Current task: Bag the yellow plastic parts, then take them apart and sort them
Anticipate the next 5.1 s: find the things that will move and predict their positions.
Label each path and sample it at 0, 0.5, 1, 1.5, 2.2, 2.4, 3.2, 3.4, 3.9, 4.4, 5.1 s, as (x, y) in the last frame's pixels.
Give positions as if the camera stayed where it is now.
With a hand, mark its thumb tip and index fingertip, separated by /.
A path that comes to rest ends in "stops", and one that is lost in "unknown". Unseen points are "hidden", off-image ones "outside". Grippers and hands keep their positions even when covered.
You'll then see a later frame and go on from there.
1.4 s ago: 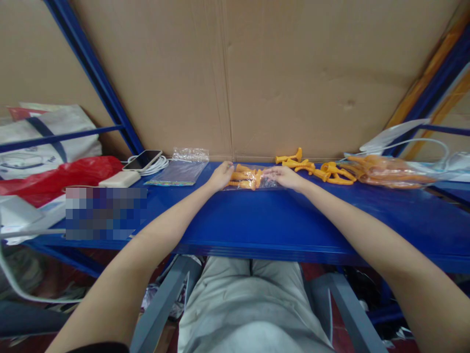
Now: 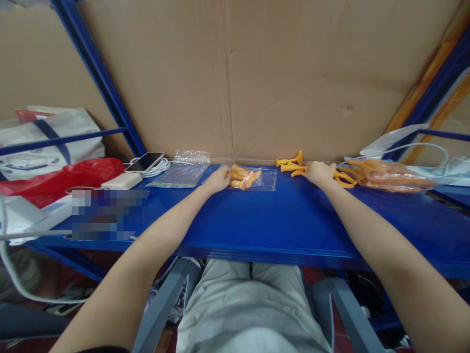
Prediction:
clear plastic bag filled with yellow parts: (250, 178) (250, 179) (249, 179) (248, 178) (253, 181) (256, 182) (255, 184) (255, 184) (251, 182) (254, 189) (255, 195)
yellow plastic toy leg: (302, 173) (291, 159) (267, 176) (261, 175) (257, 178) (256, 179) hidden hidden hidden hidden hidden
left hand: (228, 174)/(232, 172) (228, 174)/(231, 172) (229, 174)/(232, 172) (232, 170)/(233, 170) (239, 172)/(241, 171) (243, 174)/(244, 175) (245, 177)/(248, 178) (245, 177)/(247, 178) (240, 169)/(237, 180) (233, 166)/(234, 175) (237, 175)/(236, 170)
right hand: (307, 168)/(306, 170) (303, 151)/(300, 148) (281, 167)/(280, 168) (274, 175)/(269, 173) (266, 178)/(265, 182) (264, 180)/(268, 185) (261, 174)/(268, 186) (261, 173)/(265, 182) (273, 169)/(272, 172) (282, 165)/(284, 165) (274, 175)/(275, 173)

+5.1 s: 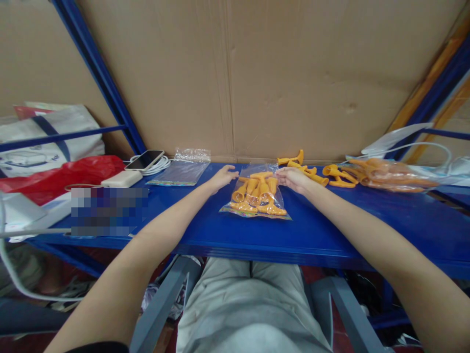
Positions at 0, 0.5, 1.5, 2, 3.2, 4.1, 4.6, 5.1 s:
clear plastic bag filled with yellow parts: (256, 193) (251, 199) (251, 198) (253, 198) (254, 212) (350, 172) (392, 154) (390, 158)
left hand: (238, 173)/(237, 169) (235, 179)/(234, 179) (231, 180)/(235, 182) (233, 178)/(233, 183) (244, 179)/(245, 186) (227, 171)/(233, 177) (231, 174)/(235, 180) (231, 174)/(235, 181)
right hand: (275, 174)/(276, 172) (271, 177)/(272, 175) (275, 181)/(273, 183) (267, 172)/(277, 181) (258, 185)/(258, 186) unknown

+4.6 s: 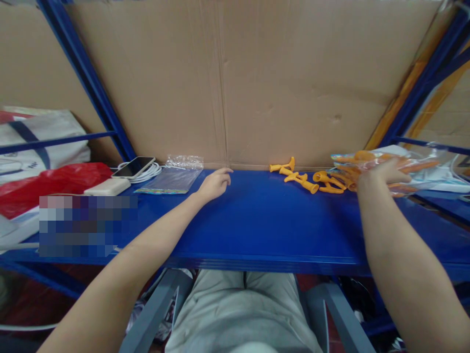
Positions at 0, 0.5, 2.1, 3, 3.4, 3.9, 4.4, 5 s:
clear plastic bag with colorful header: (173, 177) (173, 177) (173, 177) (187, 174) (208, 173) (230, 177) (235, 174) (237, 174)
yellow plastic toy leg: (303, 182) (303, 182) (303, 182) (303, 182) (303, 182) (296, 186) (291, 187) (281, 170)
left hand: (224, 181)/(228, 187) (224, 181)/(228, 188) (225, 184)/(230, 190) (195, 188)/(200, 184) (199, 189)/(214, 185) (212, 190)/(227, 192) (214, 187)/(229, 189) (215, 186)/(230, 188)
right hand: (392, 165)/(400, 166) (387, 167)/(409, 148) unknown

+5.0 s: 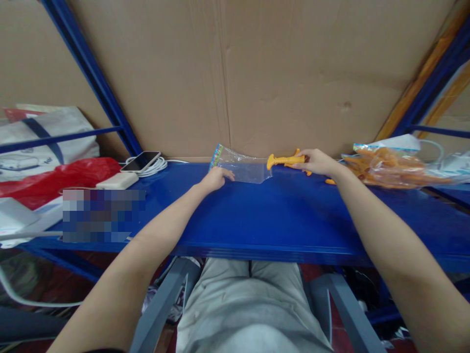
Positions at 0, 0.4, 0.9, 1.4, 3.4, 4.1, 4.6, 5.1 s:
clear plastic bag with colorful header: (241, 167) (241, 166) (241, 164) (241, 171) (255, 174) (264, 178) (272, 180) (253, 172)
yellow plastic toy leg: (286, 160) (284, 171) (276, 175) (275, 176) (260, 177) (257, 180) (257, 182) (240, 176)
left hand: (219, 179)/(234, 181) (220, 179)/(235, 181) (221, 180)/(235, 182) (246, 177)/(250, 178) (228, 167)/(227, 164) (234, 174)/(236, 169) (243, 177)/(249, 178) (225, 173)/(227, 175)
right hand: (290, 166)/(292, 161) (288, 173)/(285, 170) (281, 177)/(278, 171) (281, 179)/(276, 175) (268, 184)/(268, 180) (267, 186)/(264, 178) (270, 185)/(264, 177) (306, 166)/(301, 161)

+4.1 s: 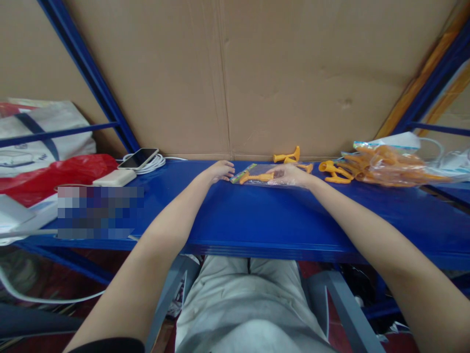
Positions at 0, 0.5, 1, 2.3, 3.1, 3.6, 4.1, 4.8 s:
clear plastic bag with colorful header: (263, 176) (271, 178) (252, 170) (247, 169) (248, 169) (259, 175) (266, 179) (267, 177)
yellow plastic toy leg: (256, 177) (256, 180) (240, 174) (234, 173) (235, 174) (242, 177) (250, 182) (254, 180)
yellow plastic toy leg: (298, 165) (298, 165) (296, 164) (295, 177) (295, 172) (274, 173) (265, 175) (258, 170)
left hand: (233, 172)/(235, 167) (242, 175)/(248, 175) (224, 170)/(226, 172) (222, 170)/(220, 169) (224, 171)/(223, 169) (229, 173)/(232, 174) (237, 176)/(242, 174) (241, 175)/(248, 175)
right hand: (266, 183)/(263, 176) (270, 182)/(263, 175) (305, 163)/(301, 159) (291, 166)/(297, 169) (304, 175)/(306, 177) (282, 174)/(282, 173) (267, 178)/(270, 181) (266, 181)/(263, 174)

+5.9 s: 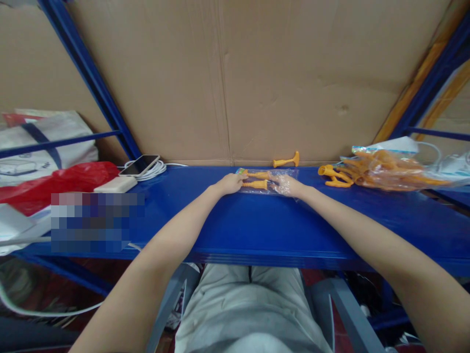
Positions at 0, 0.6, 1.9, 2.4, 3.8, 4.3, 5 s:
yellow plastic toy leg: (254, 184) (246, 182) (247, 180) (246, 181) (247, 188) (243, 193) (244, 192)
yellow plastic toy leg: (256, 175) (247, 173) (249, 171) (248, 172) (252, 178) (251, 183) (251, 183)
yellow plastic toy leg: (287, 161) (288, 162) (293, 173) (299, 176) (276, 178) (276, 178) (269, 178)
left hand: (240, 180)/(247, 178) (231, 179)/(239, 178) (233, 178)/(239, 176) (232, 178)/(239, 177) (247, 177)/(251, 177) (248, 178)/(249, 183) (246, 173)/(247, 169)
right hand: (268, 186)/(262, 178) (292, 152)/(291, 146) (297, 175)/(298, 174) (310, 181)/(308, 184) (286, 181)/(286, 181) (286, 180)/(286, 180) (278, 180)/(278, 181)

